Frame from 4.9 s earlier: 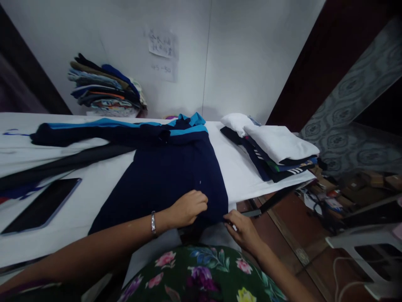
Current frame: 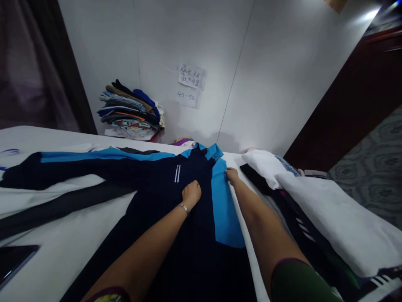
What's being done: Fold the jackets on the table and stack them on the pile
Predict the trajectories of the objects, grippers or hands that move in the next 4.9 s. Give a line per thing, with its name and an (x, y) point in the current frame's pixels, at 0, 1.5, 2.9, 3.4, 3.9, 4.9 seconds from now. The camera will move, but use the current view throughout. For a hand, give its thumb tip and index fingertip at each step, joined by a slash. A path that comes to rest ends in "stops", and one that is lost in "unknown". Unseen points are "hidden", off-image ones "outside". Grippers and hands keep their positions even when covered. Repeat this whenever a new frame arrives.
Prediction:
navy and bright blue hooded jacket: (188, 218) (183, 210) (183, 219) (176, 218) (166, 230) (157, 251)
left hand: (198, 184)/(200, 186) (215, 202)/(210, 190) (176, 178)/(174, 171) (41, 175)/(17, 176) (70, 143)/(69, 144) (82, 251)/(87, 235)

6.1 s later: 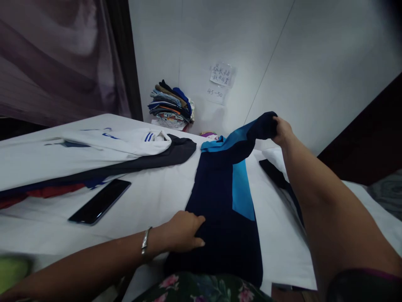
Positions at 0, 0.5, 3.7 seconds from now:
navy and bright blue hooded jacket: (221, 195) (223, 197) (220, 186)
left hand: (201, 242)/(201, 225) (227, 229)/(225, 228) (212, 146)/(208, 140)
right hand: (272, 118)/(271, 116) (271, 116)/(267, 112) (206, 184)/(209, 175)

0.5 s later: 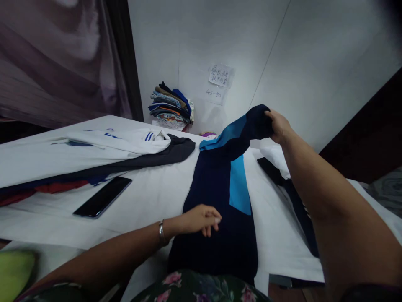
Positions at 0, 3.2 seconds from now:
left hand: (222, 222)/(221, 222) (211, 146)/(207, 140)
right hand: (264, 113)/(261, 111) (205, 181)/(207, 173)

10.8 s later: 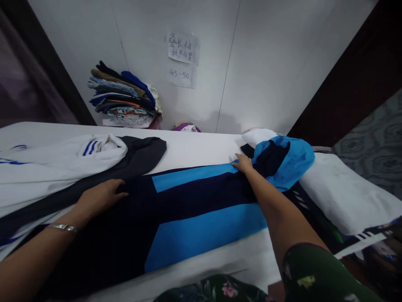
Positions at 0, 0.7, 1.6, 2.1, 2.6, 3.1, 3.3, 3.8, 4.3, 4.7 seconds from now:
navy and bright blue hooded jacket: (188, 204) (196, 204) (206, 200) (205, 201) (197, 203) (198, 204) (197, 204) (198, 204) (198, 204) (191, 207)
right hand: (232, 162)/(234, 154) (223, 185)/(220, 178) (197, 227)/(194, 209) (198, 229)/(194, 211) (199, 229)/(195, 212) (200, 229)/(195, 212) (200, 229)/(195, 212) (200, 228)/(196, 211) (199, 227)/(195, 211) (225, 216)/(220, 202)

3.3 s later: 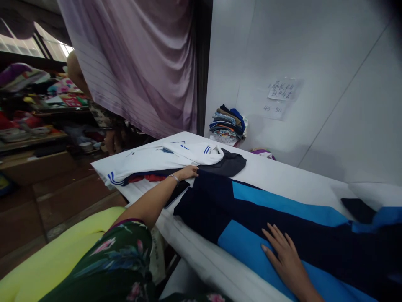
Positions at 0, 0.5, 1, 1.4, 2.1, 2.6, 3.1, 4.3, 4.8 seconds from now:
navy and bright blue hooded jacket: (267, 221) (268, 222) (270, 222) (263, 219) (258, 215) (259, 214) (258, 214) (252, 211) (255, 215)
left hand: (200, 176)/(199, 174) (198, 166)/(194, 171) (204, 178)/(204, 171) (230, 222)/(230, 214) (221, 217)/(218, 209) (220, 214)/(220, 213) (232, 211)/(234, 202) (220, 186)/(222, 185) (217, 190)/(222, 192)
right hand: (262, 248)/(261, 229) (264, 247)/(262, 229) (263, 244)/(262, 228) (302, 255)/(297, 237) outside outside (305, 238)/(301, 222) (315, 219)/(303, 206) (316, 219)/(303, 208)

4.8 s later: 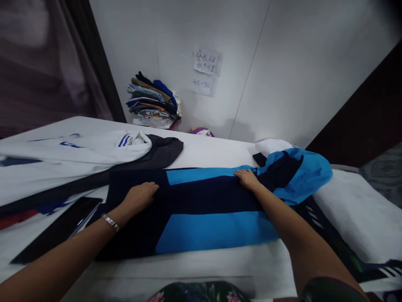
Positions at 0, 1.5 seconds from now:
left hand: (148, 194)/(157, 192) (160, 206)/(158, 193)
right hand: (241, 179)/(233, 174) (248, 173)/(246, 171)

